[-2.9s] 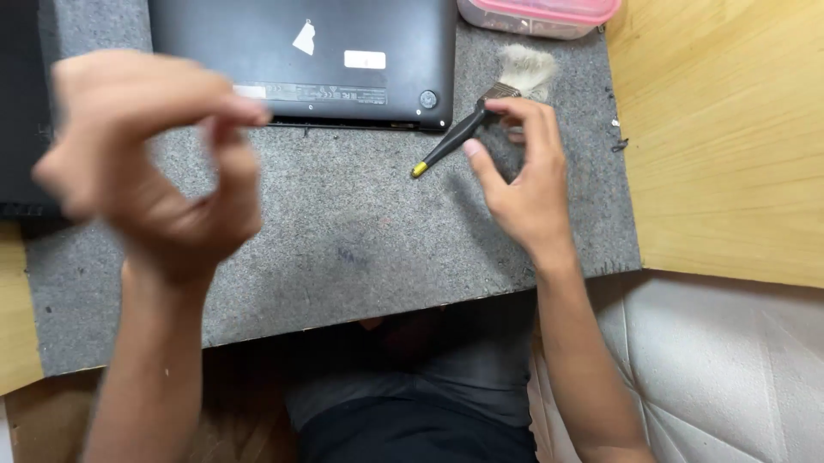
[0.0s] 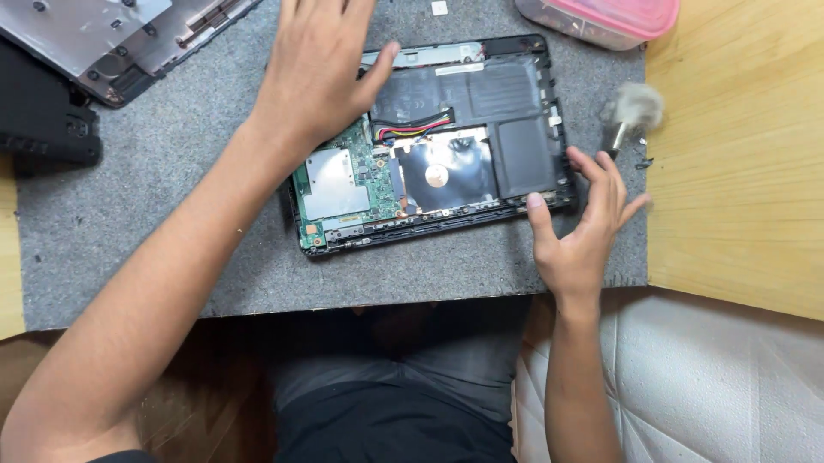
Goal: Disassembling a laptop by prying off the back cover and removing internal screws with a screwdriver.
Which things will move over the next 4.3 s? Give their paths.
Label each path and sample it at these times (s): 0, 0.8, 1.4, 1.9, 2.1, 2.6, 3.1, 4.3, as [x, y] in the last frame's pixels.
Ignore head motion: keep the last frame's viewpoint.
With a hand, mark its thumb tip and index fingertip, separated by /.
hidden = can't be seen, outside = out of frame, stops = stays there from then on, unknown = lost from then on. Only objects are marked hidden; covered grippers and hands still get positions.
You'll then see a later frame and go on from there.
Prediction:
black laptop: [431, 144] [414, 147] [418, 144] [411, 144] stops
right hand: [536, 198]/[581, 153] [502, 201]/[552, 142] [503, 195]/[544, 144] [504, 193]/[543, 142] [499, 195]/[540, 142] stops

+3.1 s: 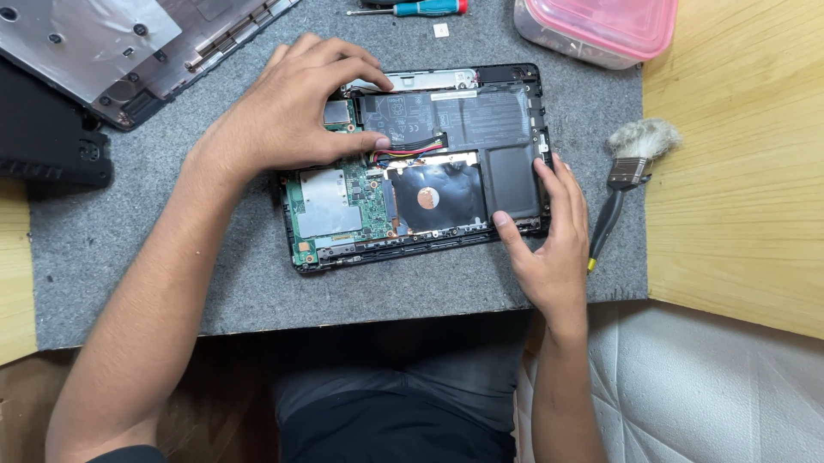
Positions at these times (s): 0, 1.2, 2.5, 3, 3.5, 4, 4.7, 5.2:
teal screwdriver with red cap: [415, 9] [415, 9] hidden hidden hidden [517, 77] [641, 206] [607, 212]
left hand: [384, 148]/[382, 100] [378, 164]/[374, 155] unknown
right hand: [500, 212]/[538, 161] [499, 211]/[534, 162] [500, 204]/[534, 159] [491, 218]/[550, 155] [493, 217]/[550, 157] [519, 222]/[572, 165] [631, 205]/[644, 194] [593, 214]/[601, 205]

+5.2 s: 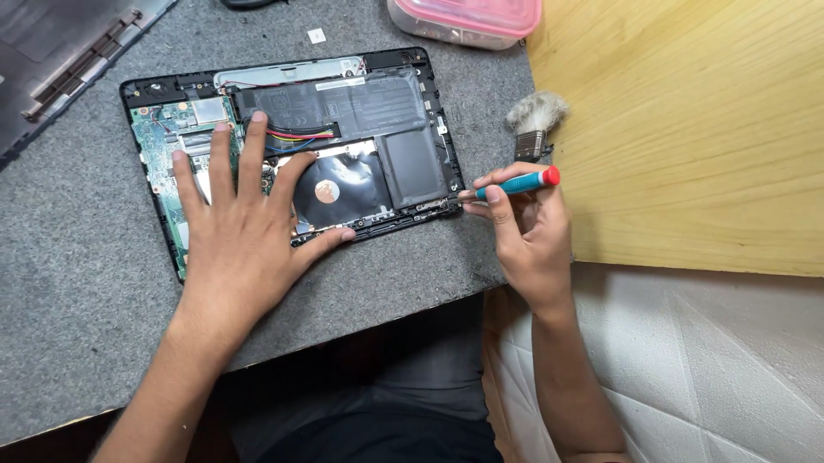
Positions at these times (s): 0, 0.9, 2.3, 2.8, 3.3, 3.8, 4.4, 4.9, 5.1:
teal screwdriver with red cap: [509, 188] [497, 184] [481, 181] [491, 177] [468, 177] [450, 182] [448, 185] [420, 184] hidden
left hand: [351, 239]/[305, 156] [352, 237]/[305, 157] [463, 201]/[464, 192] [486, 185]/[493, 168] [467, 188]/[471, 176] [420, 202]/[410, 205] [426, 201]/[411, 209] [413, 195]/[404, 195] [422, 194]/[391, 207]
right hand: [491, 190]/[498, 181] [475, 188]/[483, 181] [476, 168]/[485, 102] [472, 108]/[526, 171] [444, 111]/[500, 170] [390, 143]/[444, 194] [385, 144]/[443, 196] [359, 157]/[358, 137] [376, 154]/[355, 156]

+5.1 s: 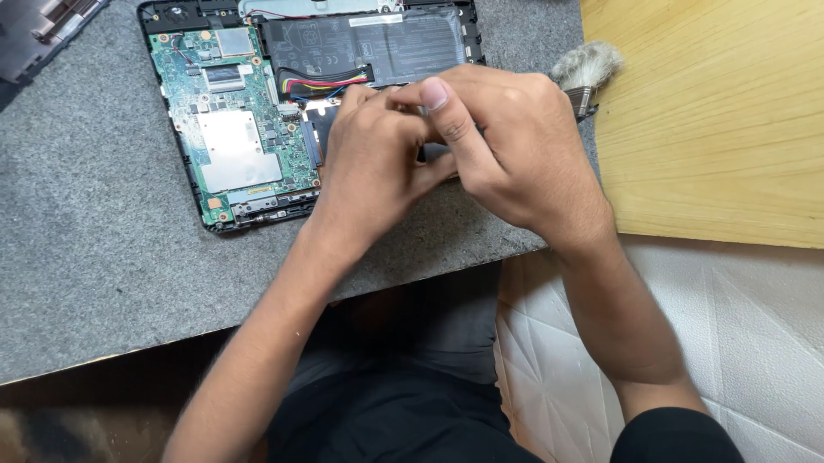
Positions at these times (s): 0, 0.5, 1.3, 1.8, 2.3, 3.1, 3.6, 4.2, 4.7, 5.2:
teal screwdriver with red cap: hidden hidden hidden hidden [400, 120] [67, 168] [51, 167] [135, 182] [175, 201] [202, 213]
left hand: [459, 148]/[424, 161] [454, 160]/[456, 148] [409, 191]/[419, 188] [415, 170]/[443, 163] [406, 147]/[405, 141] [127, 168]/[141, 168] [107, 161]/[121, 157] [199, 197]/[193, 188] [227, 221]/[226, 211] [241, 222]/[224, 222]
right hand: [431, 88]/[398, 97] [473, 80]/[424, 83] [386, 161]/[371, 141] [348, 132]/[343, 124] [401, 153]/[378, 40] [445, 183]/[445, 128] stops

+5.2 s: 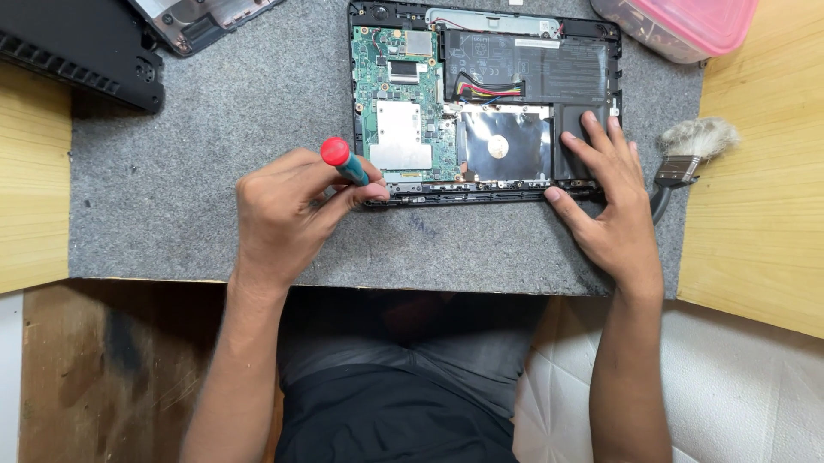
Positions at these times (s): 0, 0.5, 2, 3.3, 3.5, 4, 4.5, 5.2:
teal screwdriver with red cap: [354, 171] [353, 165] hidden hidden hidden hidden hidden [290, 142]
left hand: [386, 186]/[369, 183] [390, 186]/[372, 175] [366, 201]/[381, 181] [336, 205]/[357, 189] [347, 168]/[355, 148] [384, 207]/[385, 174] [355, 204]/[367, 164] [337, 161]/[316, 139]
right hand: [551, 190]/[565, 137] [564, 170]/[565, 138] [249, 140]/[307, 160] [224, 161]/[271, 185] [218, 147]/[259, 173] [272, 109]/[342, 160] [232, 146]/[261, 166] [384, 197]/[387, 181]

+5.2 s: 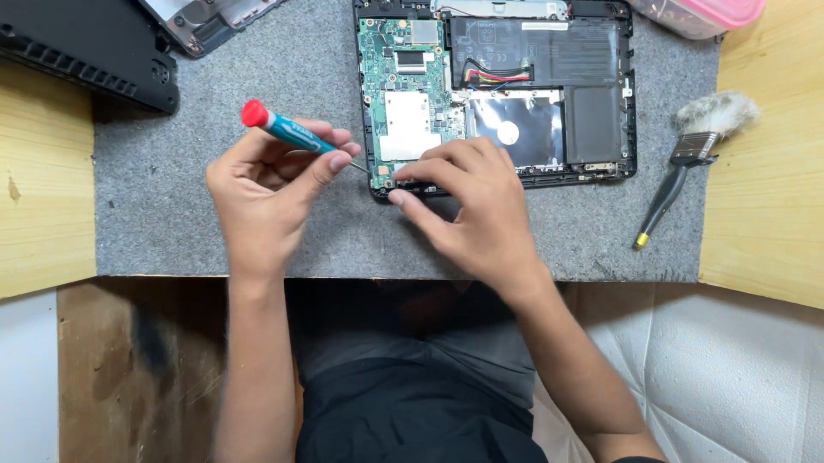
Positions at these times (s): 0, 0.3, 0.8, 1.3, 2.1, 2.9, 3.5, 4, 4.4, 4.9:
teal screwdriver with red cap: [303, 138] [216, 152] [199, 150] [183, 148] [455, 131] [446, 133] [466, 143] [462, 140] stops
left hand: [349, 155]/[327, 134] [267, 154]/[245, 143] [246, 146]/[224, 136] [233, 146]/[207, 128] [479, 150]/[477, 131] [471, 147]/[465, 131] [481, 151]/[479, 143] [482, 152]/[477, 144] [476, 149]/[479, 139] [475, 148]/[475, 136]
right hand: [396, 188]/[399, 173] [381, 193]/[391, 186] [351, 168]/[364, 165] [403, 151]/[394, 147] [518, 151]/[508, 150] stops

